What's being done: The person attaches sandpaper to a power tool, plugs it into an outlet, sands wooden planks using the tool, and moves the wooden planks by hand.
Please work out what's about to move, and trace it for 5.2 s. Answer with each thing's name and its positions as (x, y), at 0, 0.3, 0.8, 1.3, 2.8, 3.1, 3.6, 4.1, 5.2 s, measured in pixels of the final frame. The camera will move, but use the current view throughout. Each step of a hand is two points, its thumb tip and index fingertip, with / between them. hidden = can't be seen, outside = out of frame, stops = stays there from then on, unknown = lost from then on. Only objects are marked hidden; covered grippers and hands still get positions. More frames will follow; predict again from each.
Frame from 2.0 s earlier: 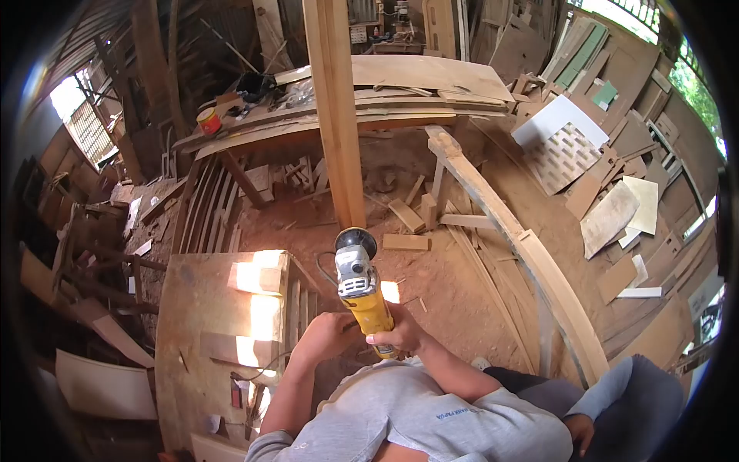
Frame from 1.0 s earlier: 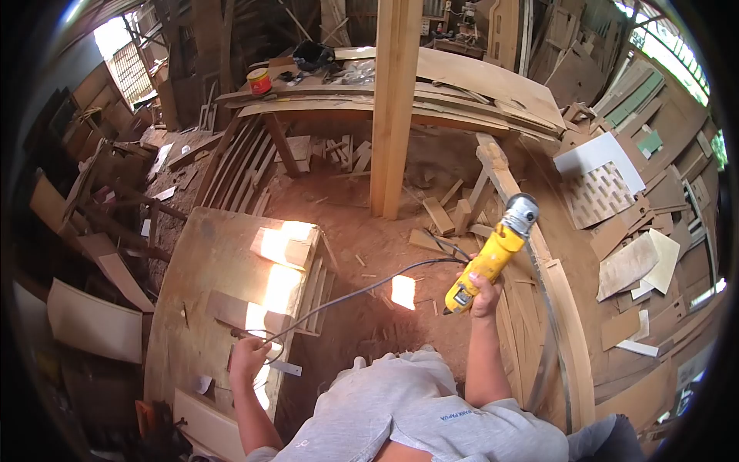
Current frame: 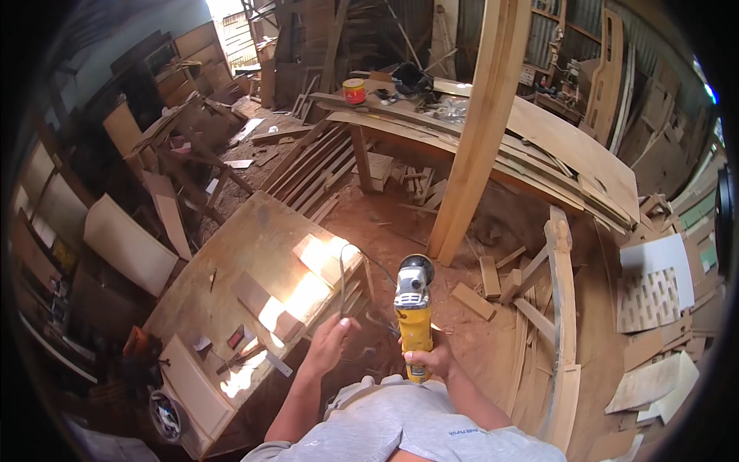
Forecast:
yellow angle grinder with sanding disc: (415, 316) (401, 333) (406, 340) (445, 307) (477, 322) (473, 327) (463, 327) (461, 324) (462, 321)
black power cord with plug: (343, 277) (349, 290) (378, 346) (369, 337) (413, 288) hidden hidden hidden hidden
left hand: (344, 321)/(356, 327) (382, 343)/(389, 340) (399, 367)/(396, 356) (364, 342)/(357, 355) (419, 329)/(409, 302) (458, 317)/(434, 270) (449, 315)/(434, 279) (436, 329)/(421, 293) (444, 329)/(423, 288)
right hand: (407, 355)/(404, 338) (409, 372)/(399, 352) (417, 376)/(405, 357) (441, 338)/(432, 318) (503, 321)/(465, 337) (497, 324)/(452, 343) (472, 324)/(445, 326) (456, 338)/(446, 317) (454, 336)/(446, 318)

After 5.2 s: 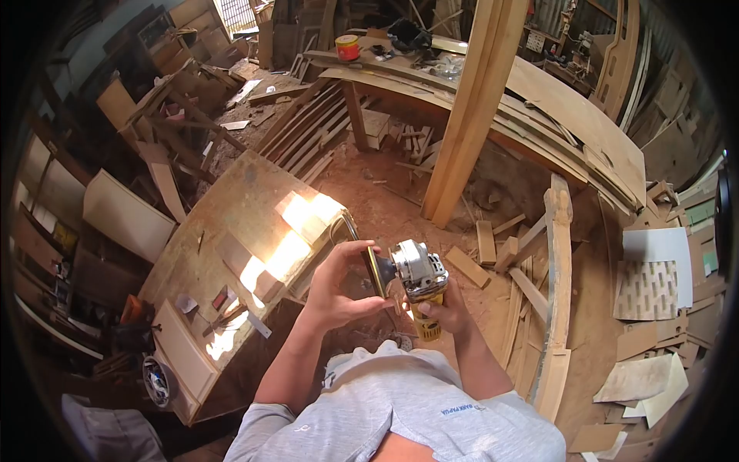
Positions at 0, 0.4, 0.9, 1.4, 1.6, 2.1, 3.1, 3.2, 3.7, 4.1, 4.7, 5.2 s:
yellow angle grinder with sanding disc: (423, 291) (421, 291) (422, 295) (424, 297) (428, 294) (444, 270) (407, 154) (435, 166) (534, 258) (567, 297) (588, 376) outside
black power cord with plug: hidden (358, 240) (382, 320) (392, 320) hidden hidden (484, 266) (518, 271) (587, 387) (572, 413) outside outside
left hand: (391, 299)/(373, 248) (388, 298)/(369, 243) (381, 284)/(383, 268) (378, 279)/(385, 275) (388, 294)/(384, 261) (441, 300)/(437, 256) (388, 132)/(430, 137) (423, 151)/(454, 151) (542, 244)/(546, 261) (579, 286)/(578, 304) (601, 367)/(591, 384) outside
right hand: (416, 308)/(410, 285) (417, 307)/(411, 283) (415, 311)/(412, 288) (417, 314)/(414, 288) (419, 313)/(416, 286) (429, 281)/(444, 259) (497, 324)/(498, 330) (508, 335)/(518, 329) (570, 416)/(581, 401) (576, 445)/(574, 437) outside unknown

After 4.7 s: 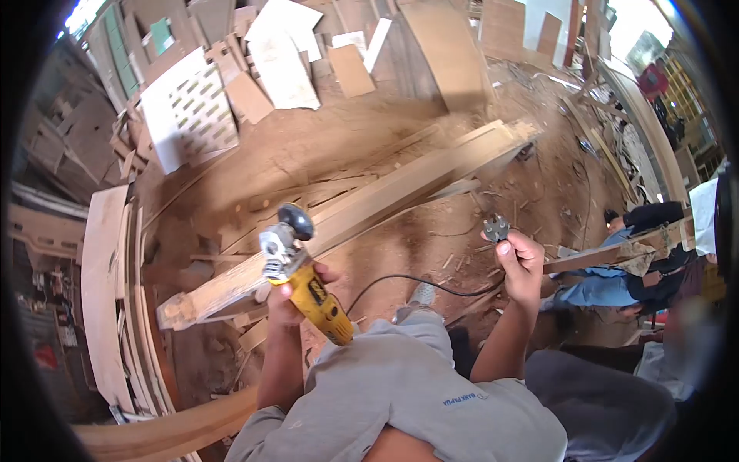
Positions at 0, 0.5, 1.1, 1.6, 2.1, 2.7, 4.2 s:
yellow angle grinder with sanding disc: (306, 289) (460, 181) (509, 133) (542, 142) (593, 199) (578, 161) (553, 108)
black power cord with plug: (462, 292) (582, 220) (588, 191) (586, 200) (620, 257) (617, 213) (558, 125)
left hand: (286, 288)/(310, 258) (451, 164)/(454, 156) (506, 116)/(510, 126) (541, 123)/(543, 134) (597, 203)/(594, 200) (583, 168)/(582, 165) (559, 112)/(560, 114)
right hand: (498, 244)/(490, 237) (612, 192)/(604, 206) (603, 191)/(600, 191) (586, 200)/(583, 200) (620, 259)/(615, 258) (618, 216)/(614, 217) (565, 128)/(556, 135)

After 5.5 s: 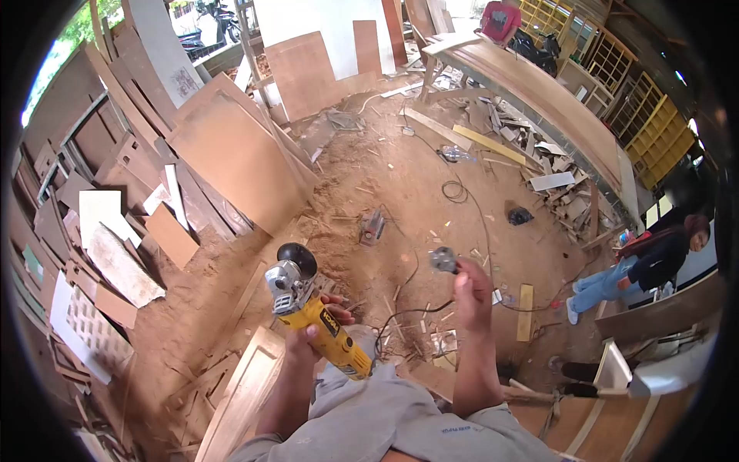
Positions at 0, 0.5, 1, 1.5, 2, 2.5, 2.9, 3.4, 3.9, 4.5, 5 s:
yellow angle grinder with sanding disc: (313, 319) (377, 178) (401, 93) (431, 76) (409, 91) (402, 114) (405, 115) (408, 112) (407, 112) (406, 111) (397, 111)
black power cord with plug: (442, 271) (449, 152) (453, 89) (453, 66) (429, 92) (408, 125) (405, 134) (406, 131) (408, 122) (401, 137) (404, 142)
left hand: (313, 329)/(326, 297) (379, 179)/(386, 171) (402, 88)/(404, 90) (431, 72)/(428, 77) (410, 87)/(410, 92) (404, 110)/(403, 117) (410, 109)/(407, 117) (413, 107)/(411, 113) (411, 107)/(409, 113) (409, 106)/(408, 112) (402, 106)/(400, 112)
right hand: (457, 277)/(448, 265) (458, 155)/(455, 155) (461, 87)/(459, 91) (455, 66)/(454, 68) (426, 92)/(427, 94) (409, 123)/(405, 122) (408, 133)/(407, 132) (408, 131)/(409, 130) (405, 122)/(407, 122) (400, 136)/(404, 138) (399, 140)/(403, 143)

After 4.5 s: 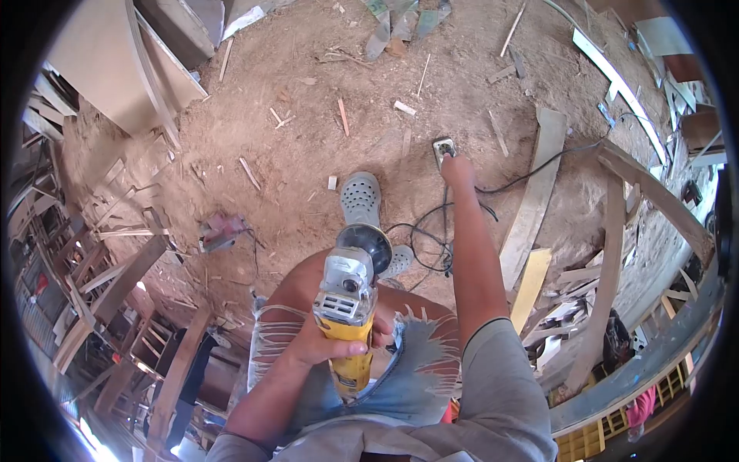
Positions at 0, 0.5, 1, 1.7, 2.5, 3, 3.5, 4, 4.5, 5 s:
yellow angle grinder with sanding disc: (348, 322) (310, 304) (312, 315) hidden hidden hidden hidden (73, 383) (73, 367) (69, 359)
black power cord with plug: (447, 154) (444, 161) (448, 161) outside (195, 445) outside (105, 444) (105, 420) (91, 360) hidden
white extension socket: (445, 152) (445, 152) (445, 152) (445, 152) (445, 152) (255, 259) (141, 335) (101, 365) hidden hidden
left hand: (361, 350)/(374, 312) (328, 335)/(338, 293) (336, 337)/(338, 300) outside (181, 441)/(187, 441) outside unknown

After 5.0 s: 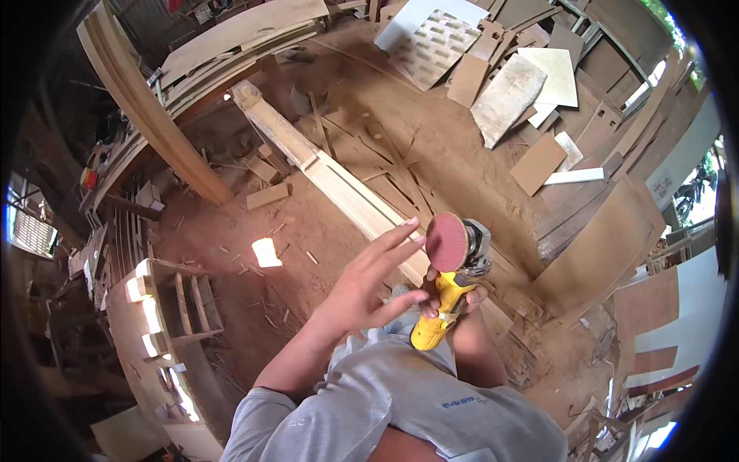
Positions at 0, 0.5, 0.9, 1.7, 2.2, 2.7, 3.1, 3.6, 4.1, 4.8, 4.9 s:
yellow angle grinder with sanding disc: (448, 289) (395, 178) (352, 175) (336, 188) (341, 198) (337, 199) (325, 192) (315, 189) (325, 204) (357, 237) (363, 244)
black power cord with plug: hidden hidden hidden hidden hidden (290, 226) (296, 226) (297, 222) (298, 218) (323, 254) (329, 261)
left hand: (422, 291)/(422, 236) (378, 229)/(376, 194) (312, 214)/(329, 185) (296, 205)/(306, 193) (300, 217)/(310, 209) (297, 225)/(311, 213) (316, 173)/(326, 195) (314, 168)/(321, 193) (326, 182)/(326, 207) (363, 215)/(359, 240) (369, 221)/(365, 246)
right hand: (473, 300)/(432, 273) (388, 171)/(391, 170) (349, 167)/(355, 168) (347, 177)/(349, 182) (349, 187)/(352, 191) (338, 183)/(342, 188) (318, 185)/(330, 192) (308, 178)/(323, 188) (319, 191)/(335, 202) (353, 224)/(368, 239) (360, 230)/(374, 245)

